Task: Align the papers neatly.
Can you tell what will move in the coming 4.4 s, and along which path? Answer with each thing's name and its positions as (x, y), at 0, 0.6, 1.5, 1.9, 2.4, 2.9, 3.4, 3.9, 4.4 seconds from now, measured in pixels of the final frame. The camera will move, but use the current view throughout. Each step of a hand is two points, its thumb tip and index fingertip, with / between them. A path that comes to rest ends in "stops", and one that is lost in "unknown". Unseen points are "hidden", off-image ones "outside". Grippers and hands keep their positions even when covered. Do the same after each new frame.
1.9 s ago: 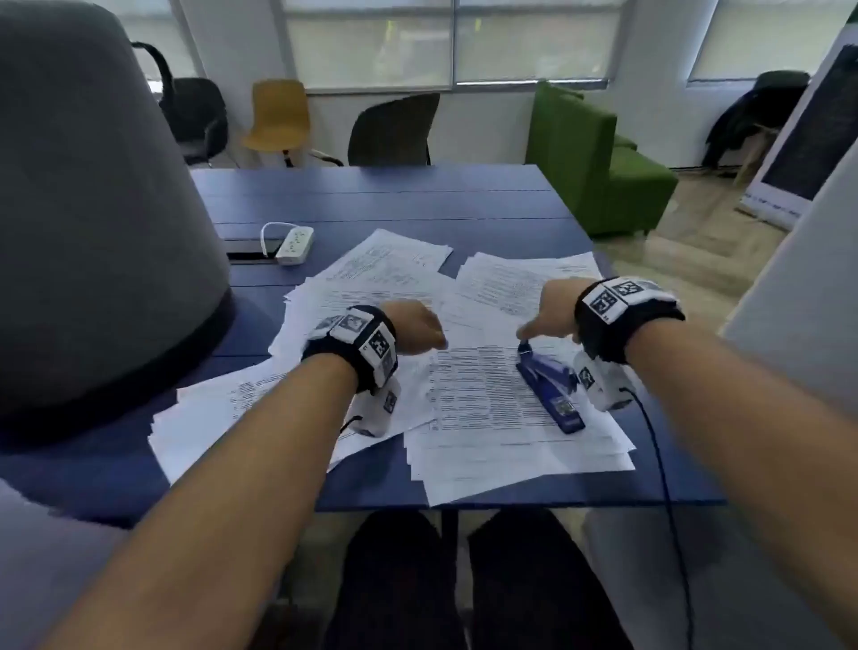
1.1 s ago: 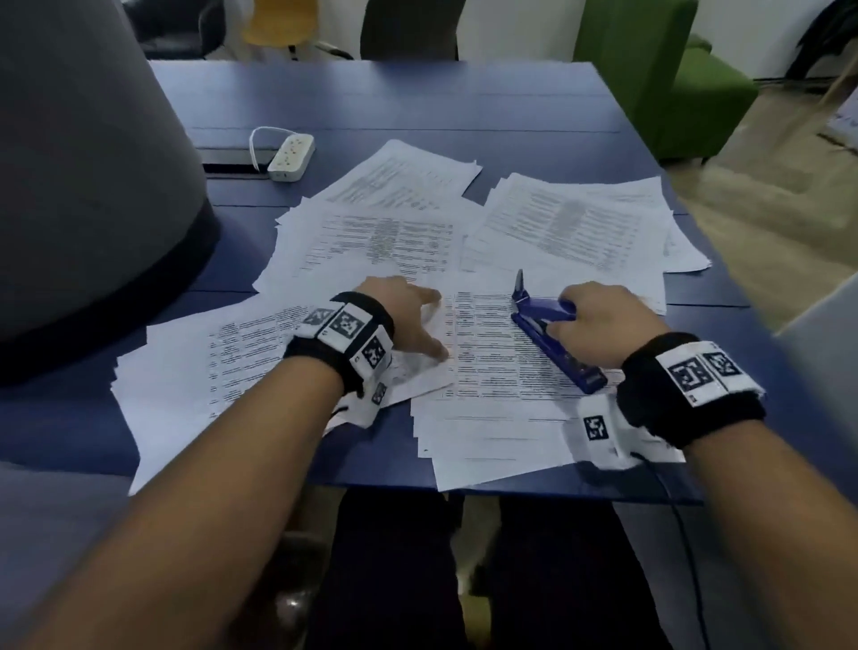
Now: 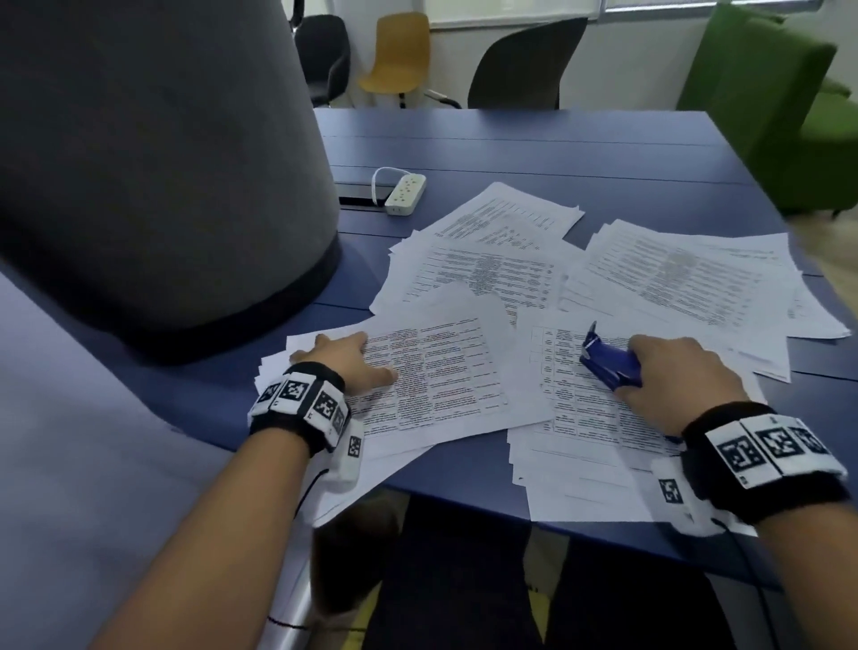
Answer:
blue stapler: (619, 371) (600, 386) (660, 313) (684, 266) (680, 360) (657, 362) (596, 355) (608, 347) (630, 314)
stack of printed sheets: (416, 375) (395, 396) (481, 184) (626, 333) (622, 414) (622, 414) (628, 419) (622, 410) (600, 373)
left hand: (405, 375)/(367, 343) (315, 412)/(280, 386) (348, 143)/(367, 119) (532, 235)/(542, 214) (647, 322)/(658, 291) (552, 303)/(532, 303) (525, 344)/(514, 335) (574, 335)/(568, 323) (542, 319)/(555, 298)
right hand: (623, 386)/(636, 370) (604, 398)/(616, 387) (640, 317)/(667, 272) (670, 224)/(660, 200) (653, 277)/(654, 332) (629, 344)/(624, 306) (587, 358)/(567, 339) (596, 345)/(580, 324) (610, 305)/(624, 242)

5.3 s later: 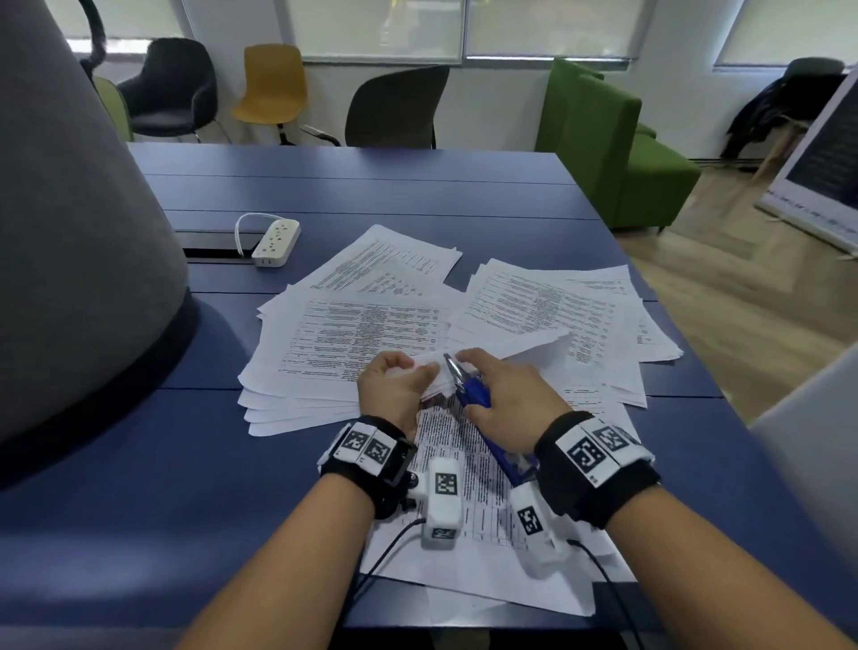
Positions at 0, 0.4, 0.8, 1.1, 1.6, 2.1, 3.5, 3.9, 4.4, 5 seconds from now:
blue stapler: (483, 409) (475, 406) (471, 404) (476, 425) (480, 435) (481, 427) (462, 440) (468, 439) (510, 418) (510, 425)
stack of printed sheets: (480, 476) (475, 479) (475, 482) (471, 482) (466, 488) (471, 488) (478, 495) (483, 497) (481, 474) (474, 459)
left hand: (436, 371)/(417, 365) (436, 377)/(430, 347) (436, 377)/(434, 349) (435, 381)/(435, 350) (432, 380)/(430, 351) (434, 382)/(431, 353) (439, 379)/(430, 354) (438, 378)/(430, 355) (435, 339)/(423, 357) (412, 337)/(410, 352)
right hand: (466, 404)/(456, 358) (466, 401)/(446, 365) (472, 403)/(453, 375) (463, 402)/(450, 370) (455, 395)/(448, 363) (460, 409)/(448, 367) (447, 403)/(434, 372) (453, 402)/(438, 366) (499, 376)/(482, 348) (496, 382)/(472, 356)

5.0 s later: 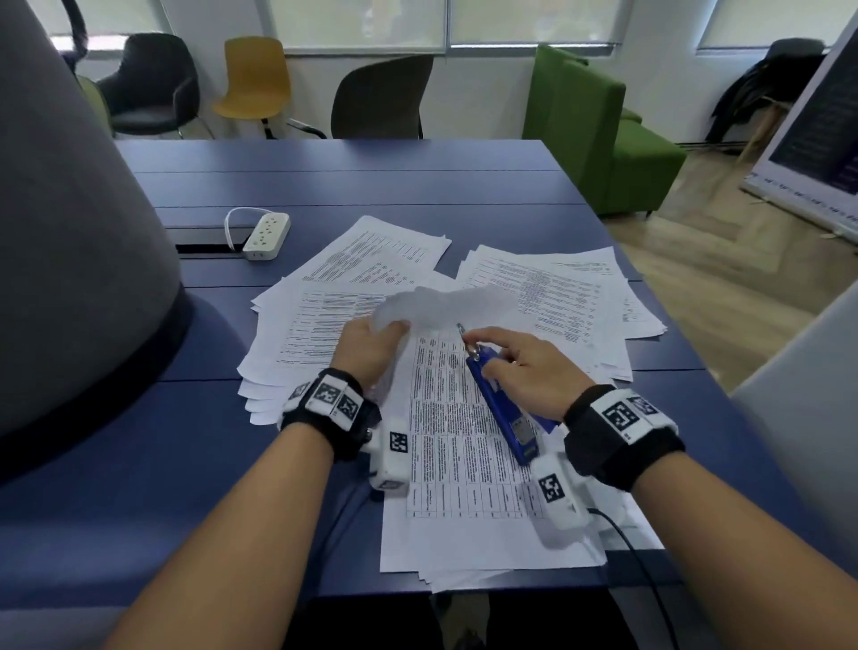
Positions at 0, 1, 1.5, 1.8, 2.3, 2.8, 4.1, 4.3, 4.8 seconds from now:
blue stapler: (501, 401) (476, 407) (475, 418) (475, 404) (476, 402) hidden (484, 380) (479, 394) (494, 416)
stack of printed sheets: (466, 429) (470, 463) (470, 465) (470, 464) (468, 465) (486, 462) (489, 460) (482, 467) (450, 467)
left hand: (405, 322)/(403, 337) (434, 360)/(432, 342) (433, 360)/(432, 344) (432, 358)/(429, 344) (430, 359)/(429, 347) (435, 361)/(424, 351) (418, 337)/(405, 315) (430, 377)/(377, 320) (400, 394)/(365, 353)
right hand: (487, 360)/(463, 336) (458, 374)/(444, 337) (449, 367)/(438, 340) (444, 378)/(442, 337) (443, 372)/(439, 334) (466, 378)/(441, 336) (465, 377)/(443, 330) (463, 389)/(443, 343) (466, 398)/(450, 345)

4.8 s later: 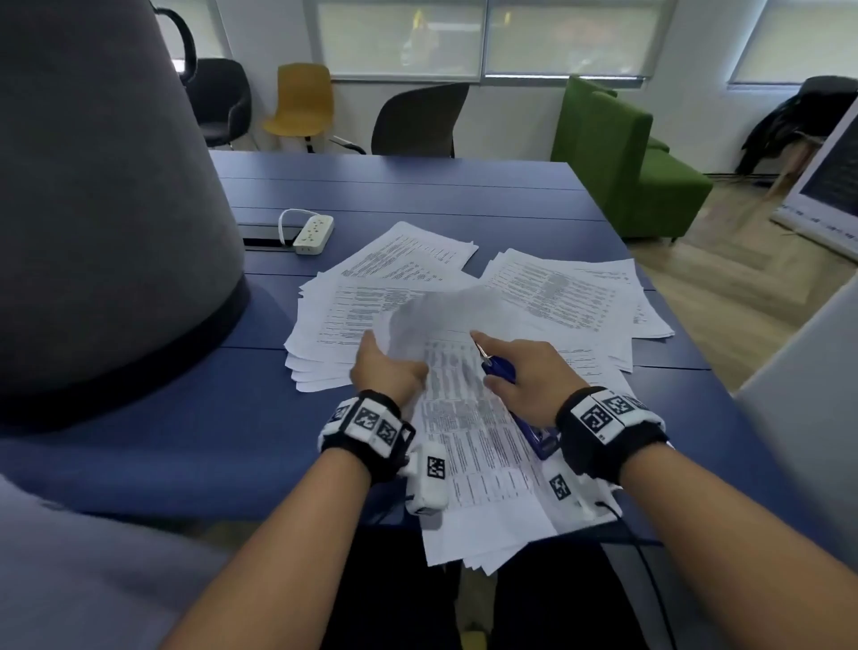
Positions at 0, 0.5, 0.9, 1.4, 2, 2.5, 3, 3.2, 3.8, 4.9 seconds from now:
blue stapler: (509, 389) (371, 468) (308, 468) (444, 417) (486, 416) (277, 562) hidden hidden hidden hidden
stack of printed sheets: (469, 429) (325, 452) (218, 439) (313, 299) (428, 343) (431, 378) stops
left hand: (428, 366)/(400, 330) (283, 410)/(274, 392) (172, 411)/(155, 388) (252, 250)/(245, 231) (344, 358)/(327, 336) outside unknown
right hand: (486, 371)/(475, 326) (355, 456)/(328, 406) (306, 456)/(277, 411) (421, 385)/(407, 338) (464, 387)/(452, 344) (260, 559)/(231, 501) unknown

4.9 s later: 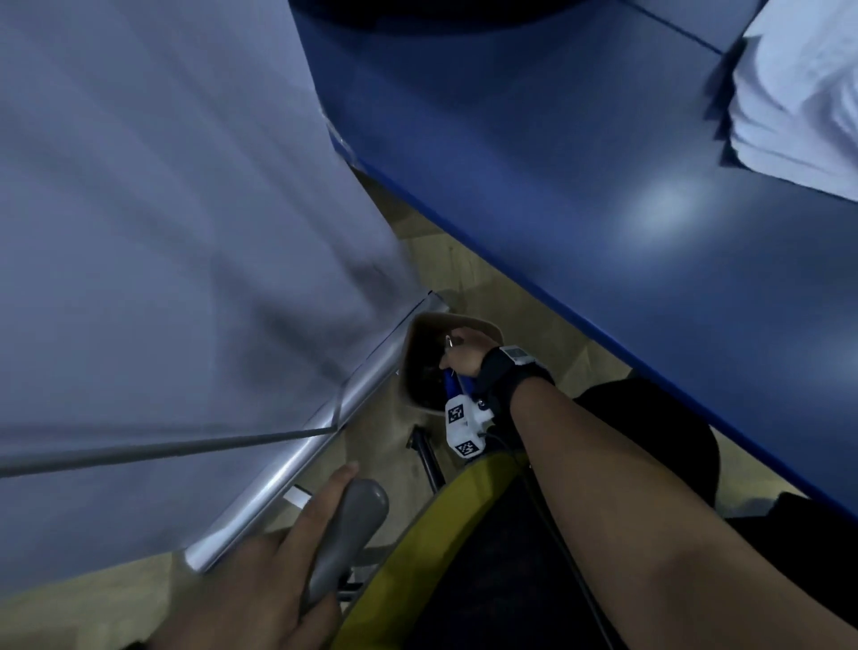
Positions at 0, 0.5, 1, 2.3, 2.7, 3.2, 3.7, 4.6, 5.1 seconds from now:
blue stapler: hidden (561, 455) outside outside outside hidden hidden outside hidden

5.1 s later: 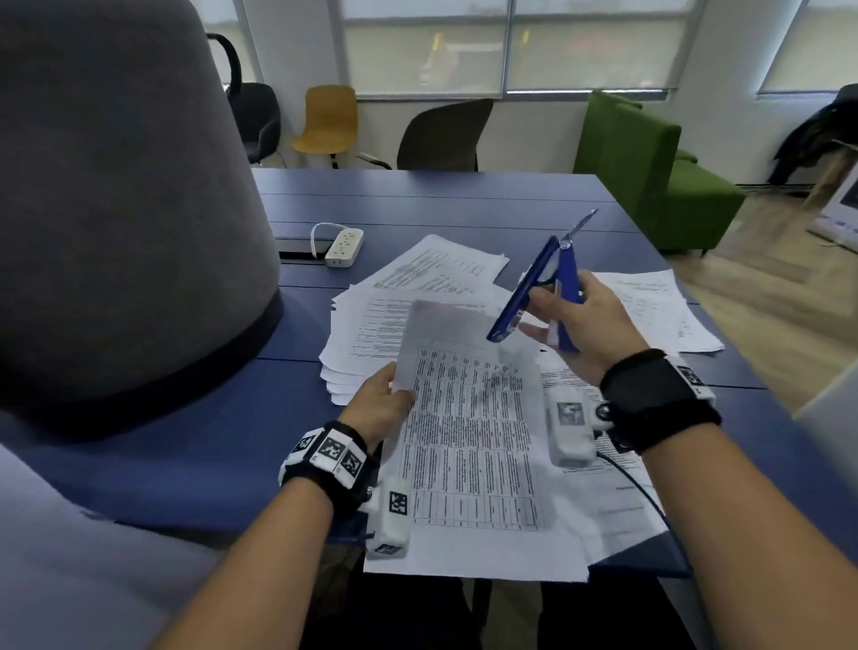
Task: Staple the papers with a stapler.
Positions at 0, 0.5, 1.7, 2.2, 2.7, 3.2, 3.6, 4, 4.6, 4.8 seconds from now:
blue stapler: (547, 288) (466, 262) (441, 262) (640, 350) (837, 338) (735, 428) (726, 423) (700, 400) (646, 421) (654, 422)
stack of printed sheets: (472, 442) (461, 444) (457, 457) (488, 430) (740, 450) (792, 519) stops
stack of printed sheets: (603, 469) (603, 469) (603, 469) (603, 469) (603, 469) (603, 469) (647, 455) (591, 484) (655, 525) (718, 550)
left hand: (409, 398)/(424, 375) (412, 396)/(421, 372) (413, 399)/(429, 373) (411, 383)/(435, 358) (597, 394)/(614, 379) (571, 390)/(535, 370) (531, 445)/(489, 381) (463, 438)/(430, 375) (478, 505)/(488, 507) (459, 428)/(464, 432)
right hand: (531, 295)/(541, 281) (454, 249)/(465, 241) (451, 229)/(449, 245) (619, 329)/(632, 333) (787, 288)/(792, 304) (708, 417)/(726, 421) (700, 436)/(720, 414) (678, 410)/(687, 390) (628, 425)/(622, 397) (629, 421)/(628, 388)

